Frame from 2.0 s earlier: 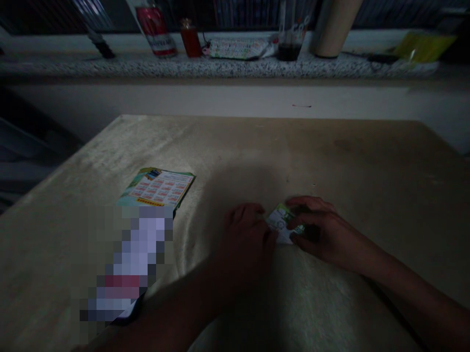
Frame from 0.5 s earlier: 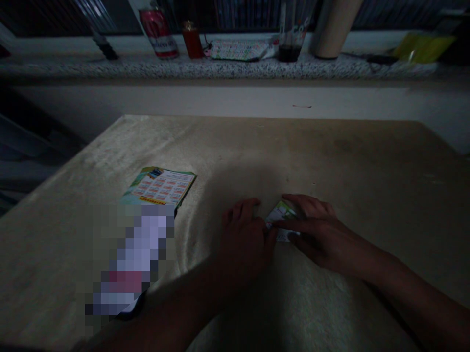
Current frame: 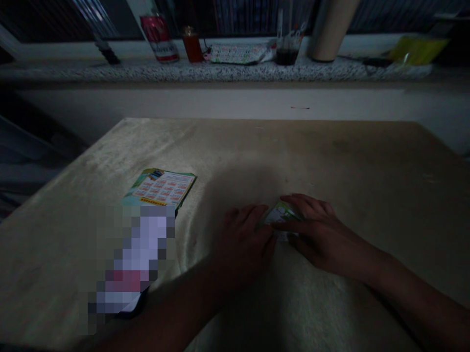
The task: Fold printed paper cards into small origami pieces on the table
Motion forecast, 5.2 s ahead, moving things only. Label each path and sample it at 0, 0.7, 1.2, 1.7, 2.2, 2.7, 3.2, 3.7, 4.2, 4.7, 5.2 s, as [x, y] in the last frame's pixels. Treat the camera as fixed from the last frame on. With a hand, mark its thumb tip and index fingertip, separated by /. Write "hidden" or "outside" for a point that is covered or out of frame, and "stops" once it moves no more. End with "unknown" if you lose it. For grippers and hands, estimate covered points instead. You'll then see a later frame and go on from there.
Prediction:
small folded green and white printed paper: [281, 220] [282, 218] [281, 222] [281, 225] [284, 225] [285, 219] [276, 227] [273, 235] [271, 231] stops
left hand: [274, 235]/[274, 231] [288, 238]/[278, 224] [261, 238]/[270, 232] [258, 240]/[270, 221] [273, 233]/[273, 210] [278, 229]/[279, 223] [267, 242]/[275, 246] [263, 257]/[271, 256] [263, 238]/[265, 238] [261, 232]/[258, 236] [262, 233]/[257, 238]
right hand: [296, 237]/[272, 227] [296, 236]/[274, 231] [289, 236]/[273, 227] [293, 235]/[287, 216] [293, 231]/[292, 200] [293, 229]/[299, 239] [293, 240]/[287, 238] [284, 240]/[273, 234] stops

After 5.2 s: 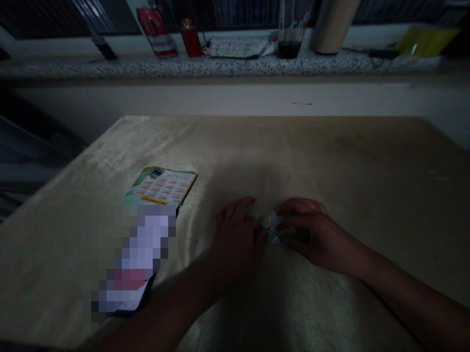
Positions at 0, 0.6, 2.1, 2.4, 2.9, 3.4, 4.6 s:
left hand: [264, 231]/[259, 236] [264, 231]/[259, 237] [274, 237]/[268, 224] [280, 241]/[266, 219] [266, 241]/[266, 234] [244, 239]/[248, 236] [276, 228]/[274, 223]
right hand: [285, 238]/[276, 233] [286, 241]/[276, 232] [292, 243]/[265, 229] [294, 243]/[267, 230] [285, 239]/[266, 230] [286, 239]/[269, 222] [292, 236]/[288, 229]

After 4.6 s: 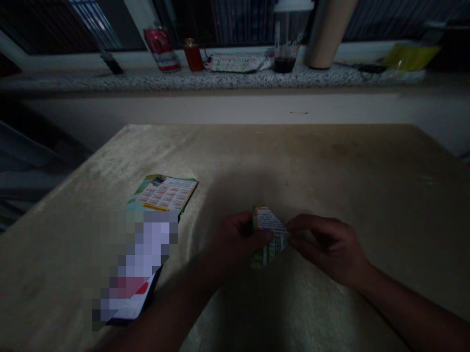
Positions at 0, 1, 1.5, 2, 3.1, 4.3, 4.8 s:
small folded green and white printed paper: [269, 235] [278, 242] [280, 248] [284, 247] [286, 236] [289, 246] [284, 239]
left hand: [275, 234]/[273, 229] [276, 241]/[271, 235] [274, 242]/[274, 242] [279, 243]/[273, 245] [274, 237]/[276, 243] [278, 245]/[279, 246] [274, 237]/[275, 246]
right hand: [291, 242]/[287, 235] [294, 238]/[295, 230] [286, 233]/[283, 211] [285, 234]/[283, 234] [299, 226]/[299, 231] [287, 239]/[284, 239] [293, 233]/[287, 232]

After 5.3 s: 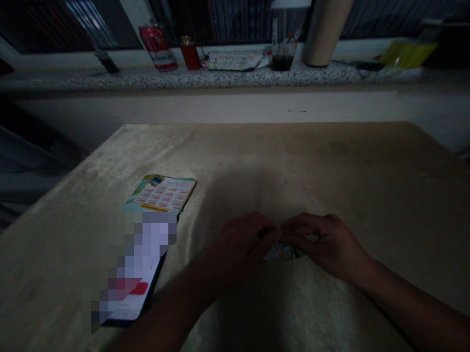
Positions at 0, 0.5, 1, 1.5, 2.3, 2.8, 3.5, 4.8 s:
small folded green and white printed paper: [283, 249] [285, 253] [280, 250] [279, 246] [276, 241] [276, 243] stops
left hand: [276, 235]/[273, 241] [276, 227]/[276, 235] [267, 241]/[275, 240] [272, 261]/[276, 253] [267, 257]/[270, 254] [263, 244]/[260, 248] [265, 238]/[257, 235] [253, 244]/[249, 243]
right hand: [281, 239]/[282, 238] [279, 238]/[284, 251] [284, 242]/[282, 241] [292, 263]/[280, 252] [292, 254]/[281, 250] [288, 250]/[280, 247] [287, 241]/[285, 246] [302, 242]/[294, 233]

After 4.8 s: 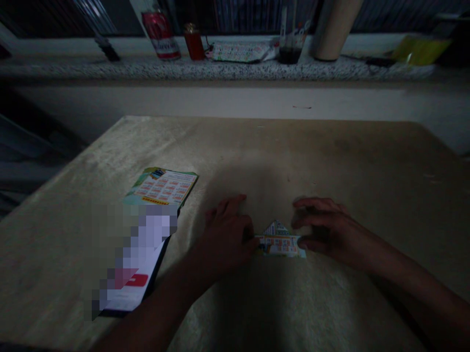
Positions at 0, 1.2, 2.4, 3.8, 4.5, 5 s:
small folded green and white printed paper: [280, 242] [282, 257] [274, 237] [278, 237] [284, 234] [284, 247]
left hand: [253, 240]/[250, 239] [265, 244]/[275, 247] [264, 247]/[267, 248] [264, 241]/[260, 235] [283, 246]/[278, 249] [290, 244]/[283, 252]
right hand: [303, 240]/[295, 231] [291, 239]/[273, 237] [285, 251]/[277, 248] [286, 248]/[277, 233] [290, 239]/[290, 228] [293, 238]/[296, 243]

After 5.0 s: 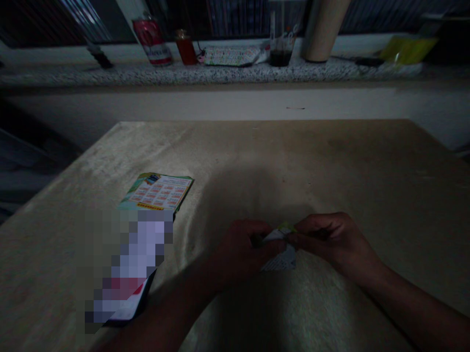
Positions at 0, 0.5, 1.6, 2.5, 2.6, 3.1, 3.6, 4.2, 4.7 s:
small folded green and white printed paper: [279, 249] [274, 247] [281, 245] [277, 244] [274, 243] [266, 227] [281, 231] [286, 236] [286, 235]
left hand: [285, 246]/[279, 253] [282, 244]/[279, 247] [284, 249]/[275, 258] [281, 234]/[272, 249] [278, 229]/[271, 244] [284, 240]/[275, 234] [274, 233]/[277, 233] [278, 242]/[283, 245] [272, 226]/[277, 229]
right hand: [288, 239]/[291, 244] [301, 218]/[293, 226] [293, 243]/[299, 254] [290, 244]/[294, 245] [289, 239]/[289, 240] [288, 234]/[291, 249] [297, 239]/[292, 235] [297, 244]/[289, 244] [300, 228]/[292, 225]

